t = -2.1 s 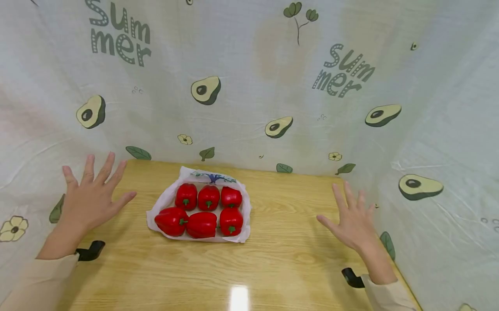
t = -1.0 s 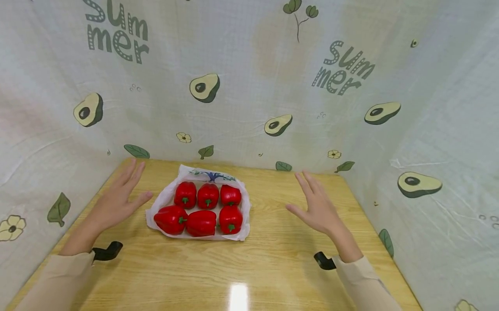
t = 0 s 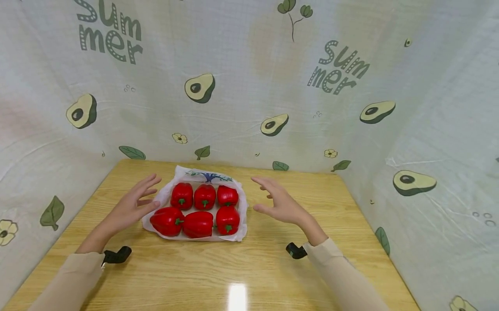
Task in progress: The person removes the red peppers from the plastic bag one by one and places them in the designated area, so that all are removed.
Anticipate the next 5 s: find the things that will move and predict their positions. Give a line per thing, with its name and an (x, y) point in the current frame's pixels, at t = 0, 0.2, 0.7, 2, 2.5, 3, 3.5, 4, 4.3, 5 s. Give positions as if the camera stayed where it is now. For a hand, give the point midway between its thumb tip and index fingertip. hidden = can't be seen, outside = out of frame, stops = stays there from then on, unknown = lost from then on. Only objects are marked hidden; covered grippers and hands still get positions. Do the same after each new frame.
red bell pepper: (228, 220) (228, 220) (228, 220) (229, 221) (230, 221) (229, 221) (231, 220) (232, 219) (234, 217) (252, 204)
left hand: (158, 192) (158, 196) (160, 202) (159, 211) (159, 211) stops
right hand: (254, 194) (246, 197) (234, 205) (227, 222) (227, 223) (227, 223) (228, 220) (229, 219) (232, 217) (253, 205)

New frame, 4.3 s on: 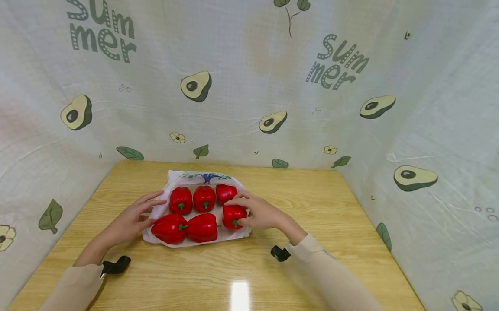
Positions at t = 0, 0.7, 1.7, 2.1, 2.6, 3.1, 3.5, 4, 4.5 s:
red bell pepper: (234, 217) (252, 203) (272, 188) (271, 189) stops
right hand: (231, 216) (252, 204) (272, 187) (270, 187) (269, 189) (269, 188) (269, 188) (272, 186) (264, 187)

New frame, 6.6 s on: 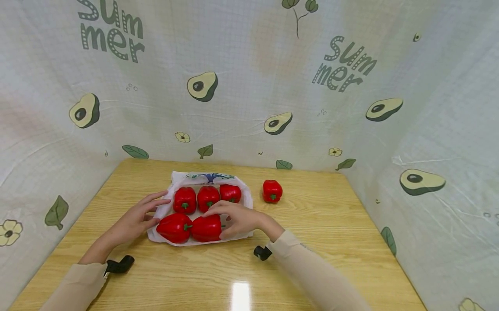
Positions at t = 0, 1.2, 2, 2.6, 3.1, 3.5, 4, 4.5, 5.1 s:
red bell pepper: (207, 228) (208, 226) (208, 227) (212, 223) (226, 217) (248, 206) (278, 198) (298, 193) (298, 187)
right hand: (210, 230) (210, 231) (210, 229) (214, 226) (229, 220) (252, 210) (284, 201) (304, 197) (304, 190)

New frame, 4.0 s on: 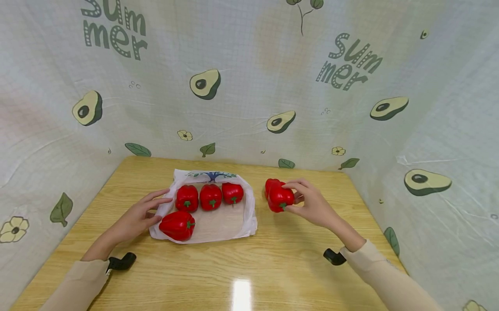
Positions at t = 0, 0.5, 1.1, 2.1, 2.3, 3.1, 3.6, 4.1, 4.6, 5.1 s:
red bell pepper: (281, 198) (301, 193) (301, 187) (297, 189) stops
right hand: (286, 201) (307, 197) (306, 189) (302, 190) (302, 191) (304, 194) (306, 188) (279, 188) (244, 199) (218, 210)

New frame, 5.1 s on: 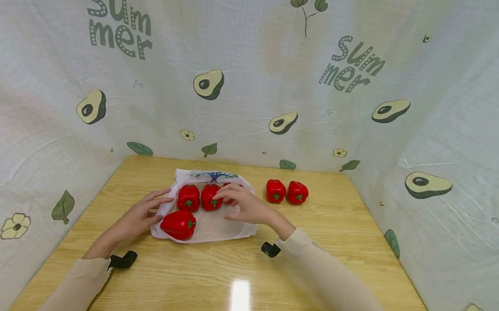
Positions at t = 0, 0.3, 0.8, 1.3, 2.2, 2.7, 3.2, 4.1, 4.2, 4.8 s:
red bell pepper: (179, 225) (179, 225) (179, 225) (179, 225) (180, 227) (180, 229) (192, 227) (231, 216) (237, 214) (276, 211)
right hand: (219, 210) (206, 215) (190, 222) (185, 225) (181, 228) (181, 231) (193, 232) (234, 220) (239, 218) (282, 215)

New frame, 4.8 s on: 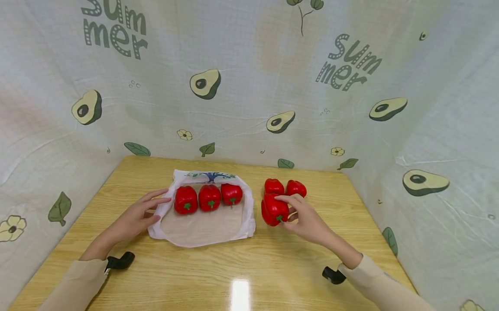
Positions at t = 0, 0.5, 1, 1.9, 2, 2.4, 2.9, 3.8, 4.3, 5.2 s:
red bell pepper: (274, 210) (301, 210) (321, 201) (324, 194) stops
right hand: (280, 215) (308, 215) (328, 206) (332, 197) (332, 196) (326, 194) (324, 195) (325, 197) (332, 190) (289, 188)

